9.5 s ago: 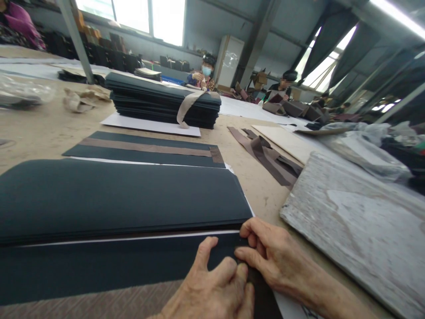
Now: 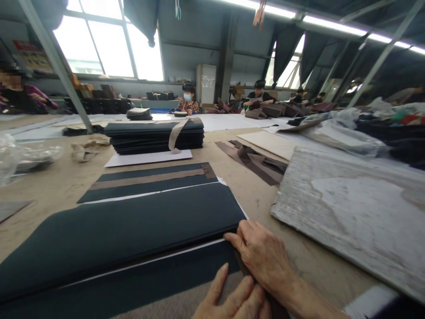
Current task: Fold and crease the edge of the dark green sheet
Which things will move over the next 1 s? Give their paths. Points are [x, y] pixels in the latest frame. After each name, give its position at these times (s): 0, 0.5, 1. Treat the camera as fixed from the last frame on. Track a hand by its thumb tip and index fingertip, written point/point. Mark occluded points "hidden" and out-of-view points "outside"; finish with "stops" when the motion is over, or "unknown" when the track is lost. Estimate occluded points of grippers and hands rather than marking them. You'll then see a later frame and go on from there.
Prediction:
dark green sheet with brown trim: [139, 291] [137, 295] [134, 283]
left hand: [262, 313]/[269, 302] [263, 318]/[269, 306] [192, 274]/[201, 245]
right hand: [231, 232]/[243, 242] [238, 236]/[239, 244] [242, 224]/[233, 211]

